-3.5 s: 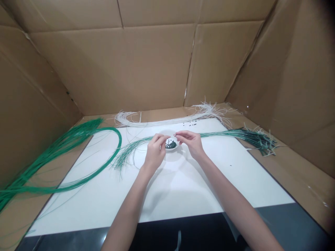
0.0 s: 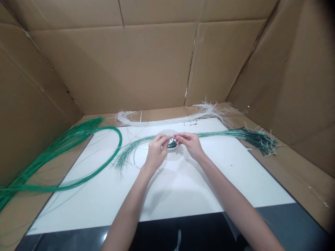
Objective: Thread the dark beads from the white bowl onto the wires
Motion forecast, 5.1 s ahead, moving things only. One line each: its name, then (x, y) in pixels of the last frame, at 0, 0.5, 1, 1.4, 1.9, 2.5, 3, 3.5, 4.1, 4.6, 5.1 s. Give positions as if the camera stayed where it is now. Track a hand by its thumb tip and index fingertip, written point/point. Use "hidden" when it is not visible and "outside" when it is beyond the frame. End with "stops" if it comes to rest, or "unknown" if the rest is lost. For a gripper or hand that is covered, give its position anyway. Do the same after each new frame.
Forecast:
thin white beading wire: (173, 137) (173, 136) (170, 137) (161, 136) (162, 135) (169, 134) (172, 135) stops
left hand: (168, 141)/(174, 138) (168, 141)/(175, 138) (166, 140)/(169, 134) (159, 138)/(164, 135) (159, 138)/(164, 136) (165, 138)/(169, 135) (168, 139)/(172, 136) stops
right hand: (176, 137)/(174, 136) (176, 138)/(174, 137) (177, 135)/(174, 133) (170, 144)/(166, 142) (170, 141)/(167, 142) (179, 137)/(177, 132) (180, 137)/(179, 133) (180, 137)/(179, 133) (179, 137)/(178, 134) stops

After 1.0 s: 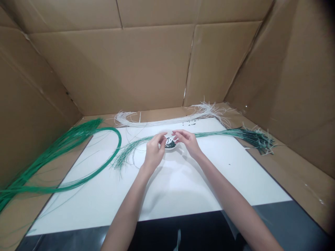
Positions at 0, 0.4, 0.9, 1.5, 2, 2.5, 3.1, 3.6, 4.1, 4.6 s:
thin white beading wire: (169, 137) (160, 136) (161, 135) (168, 135) (171, 135) stops
left hand: (165, 140)/(168, 134) (159, 138)/(163, 135) (158, 138)/(163, 136) (164, 138)/(168, 136) (166, 139)/(170, 137) (166, 139)/(170, 137) (166, 140)/(171, 137) (165, 140)/(170, 137) stops
right hand: (176, 135)/(172, 133) (170, 144)/(165, 143) (169, 141)/(167, 142) (177, 137)/(176, 132) (179, 137)/(177, 133) (179, 137)/(177, 133) (178, 137)/(177, 134) (177, 137)/(176, 135) stops

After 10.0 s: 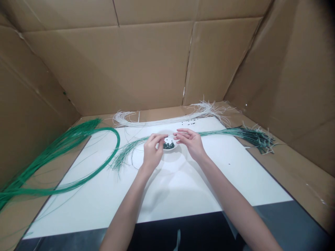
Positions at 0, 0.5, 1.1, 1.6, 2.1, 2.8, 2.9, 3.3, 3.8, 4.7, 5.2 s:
right hand: (178, 136)/(178, 131) (178, 136)/(177, 132) (178, 136)/(177, 133) (178, 135)/(178, 133) (177, 136)/(177, 133) (178, 136)/(177, 133) (178, 136)/(177, 133) (178, 135)/(178, 133) (177, 136)/(177, 132) (176, 138)/(175, 134) (176, 138)/(174, 137)

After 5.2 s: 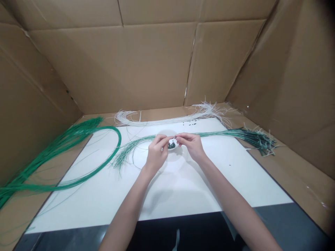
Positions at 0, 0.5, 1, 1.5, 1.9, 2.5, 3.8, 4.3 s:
thin white beading wire: (173, 137) (173, 137) (171, 139) (168, 139) (166, 139) (166, 138) (168, 143) (168, 141)
left hand: (167, 142)/(175, 138) (167, 143)/(175, 138) (167, 141)/(169, 134) (159, 134)/(164, 135) (151, 136)/(156, 136) (156, 146)/(156, 142) (169, 147)/(169, 140) (166, 144)/(167, 140)
right hand: (177, 138)/(176, 137) (176, 139)/(175, 138) (176, 139)/(174, 139) (177, 139)/(175, 140) (180, 138)/(178, 139) (181, 137)/(180, 138) (174, 142)/(172, 143) (175, 141)/(172, 142)

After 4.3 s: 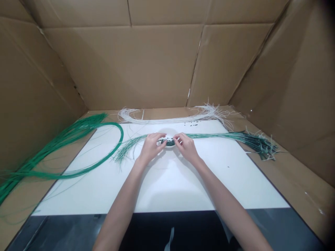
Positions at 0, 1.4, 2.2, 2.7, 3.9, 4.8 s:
thin white beading wire: (169, 139) (170, 139) (156, 134) (157, 134) (168, 134) (168, 135)
left hand: (167, 141)/(168, 138) (166, 139)/(168, 141) (156, 134)/(157, 136) (157, 135)/(159, 137) (164, 136)/(166, 138) (166, 138)/(167, 139)
right hand: (175, 139)/(173, 140) (175, 139)/(175, 134) (169, 146)/(165, 141) (168, 141)/(166, 142) (174, 135)/(171, 133) (172, 136)/(169, 136)

